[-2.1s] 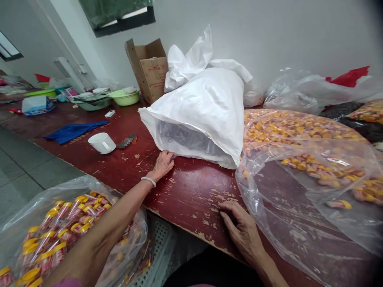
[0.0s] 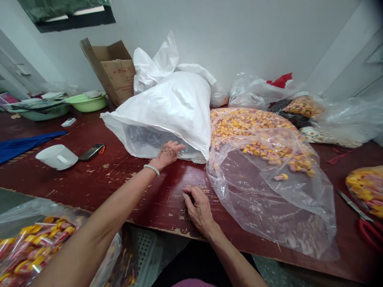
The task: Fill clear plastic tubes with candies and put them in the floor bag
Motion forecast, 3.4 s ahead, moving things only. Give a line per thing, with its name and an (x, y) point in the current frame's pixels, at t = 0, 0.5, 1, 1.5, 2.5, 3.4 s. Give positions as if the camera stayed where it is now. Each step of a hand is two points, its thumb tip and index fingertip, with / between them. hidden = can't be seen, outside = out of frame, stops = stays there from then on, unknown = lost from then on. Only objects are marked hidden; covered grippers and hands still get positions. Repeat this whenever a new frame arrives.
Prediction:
bunch of clear plastic tubes: (178, 149) (177, 154) (175, 161) (182, 193) (185, 184) (188, 181)
clear plastic bag of candies: (267, 169) (267, 169) (267, 169) (267, 169) (267, 169) (250, 162)
left hand: (177, 151)/(184, 150) (184, 146)/(191, 142) (183, 167)/(181, 160) (190, 202)/(191, 190) (200, 191)/(193, 180) (200, 188)/(193, 177)
right hand: (186, 195)/(182, 192) (186, 194)/(182, 191) (186, 194)/(181, 192) (193, 194)/(185, 186) (239, 185)/(233, 178) (311, 190)/(302, 181)

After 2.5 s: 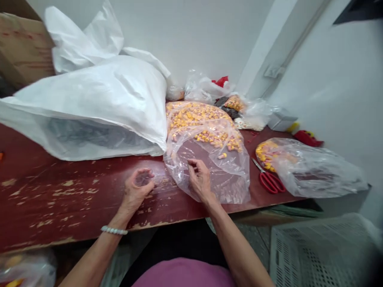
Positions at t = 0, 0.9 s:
right hand: (192, 167)/(188, 162) (239, 161)/(235, 157)

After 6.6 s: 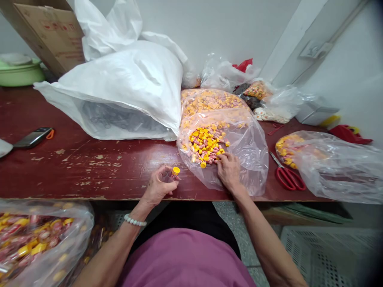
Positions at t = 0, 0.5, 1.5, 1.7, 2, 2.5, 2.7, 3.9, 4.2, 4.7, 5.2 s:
bunch of clear plastic tubes: (168, 175) (179, 178) (179, 183) (182, 182) (181, 180) (182, 186) (169, 178) (189, 187) (164, 181) (134, 199) hidden
pink candy with yellow cap: (175, 171) (187, 175) (185, 180) (190, 179) (185, 177) (178, 174) (176, 173) hidden hidden hidden hidden
pink candy with yellow cap: hidden (200, 166) (178, 177) (182, 176) (182, 173) (183, 180) (167, 171) hidden hidden hidden hidden
pink candy with yellow cap: hidden hidden hidden (208, 153) (188, 176) (186, 189) (171, 178) hidden hidden hidden hidden
left hand: (180, 182)/(175, 173) (184, 188)/(186, 178) (185, 191)/(183, 184) (189, 191)/(187, 184) (191, 189)/(187, 181) (187, 195)/(187, 187) (178, 185)/(175, 176) (191, 194)/(192, 186) (183, 195)/(184, 185) (149, 209)/(149, 202) (19, 242)/outside
right hand: (216, 161)/(214, 155) (204, 168)/(199, 165) (207, 157)/(204, 155) (205, 155)/(204, 152) (190, 177)/(190, 173) (184, 158)/(181, 149) (199, 161)/(202, 157) (186, 152)/(181, 141) (167, 205)/(165, 173) (135, 227)/(128, 194) (142, 218)/(134, 207)

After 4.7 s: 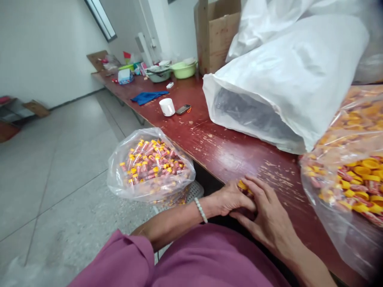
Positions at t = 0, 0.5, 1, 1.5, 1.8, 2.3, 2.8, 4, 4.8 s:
left hand: (256, 208)/(256, 200) (172, 161)/(168, 152) (178, 179)/(183, 174) (181, 178)/(188, 175) (199, 157)/(205, 155) (258, 121)/(254, 109) (255, 129)/(263, 120) (252, 153)/(249, 142) (262, 163)/(260, 160)
right hand: (235, 210)/(244, 181) (240, 208)/(237, 193) (241, 207)/(236, 196) (243, 200)/(240, 190) (274, 183)/(271, 178) (282, 183)/(276, 178) (283, 182)/(275, 176) (261, 164)/(256, 155) (275, 163)/(277, 151)

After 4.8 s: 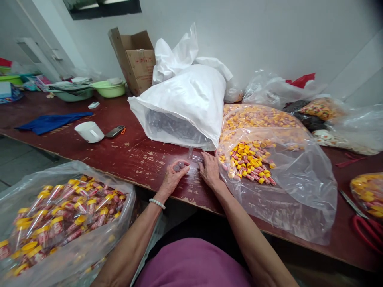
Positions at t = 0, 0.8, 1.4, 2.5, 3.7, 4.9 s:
bunch of clear plastic tubes: (179, 167) (187, 172) (194, 175) (164, 167) (194, 174) (208, 186)
left hand: (189, 168)/(189, 165) (194, 182)/(190, 162) (196, 193)/(197, 167) (174, 164)/(171, 165) (202, 181)/(203, 166) (219, 197)/(216, 185)
right hand: (201, 163)/(200, 154) (184, 177)/(182, 172) (193, 182)/(192, 183) (201, 160)/(195, 150) (193, 188)/(199, 161) (228, 182)/(227, 177)

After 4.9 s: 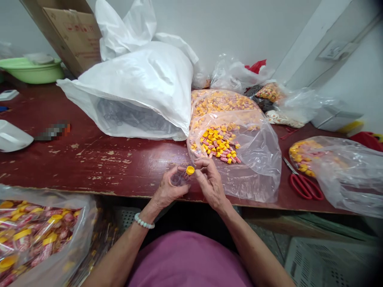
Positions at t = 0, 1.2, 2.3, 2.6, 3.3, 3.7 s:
bunch of clear plastic tubes: (180, 178) (186, 178) (187, 179) (191, 182) (188, 181) (189, 178)
pink candy with yellow cap: (189, 171) (194, 172) (194, 171) (195, 173) (196, 176) (196, 172)
pink candy with yellow cap: hidden (200, 175) (190, 178) (197, 183) (191, 182) (192, 178)
pink candy with yellow cap: hidden hidden (218, 153) (200, 167) (188, 173) (188, 170)
left hand: (191, 186)/(188, 175) (196, 187)/(194, 178) (196, 188)/(193, 174) (198, 193)/(200, 178) (195, 193)/(195, 183) (197, 190)/(195, 179)
right hand: (197, 170)/(196, 166) (203, 177)/(195, 171) (219, 154)/(216, 151) (202, 171)/(201, 160) (219, 151)/(216, 147) (223, 155)/(222, 150)

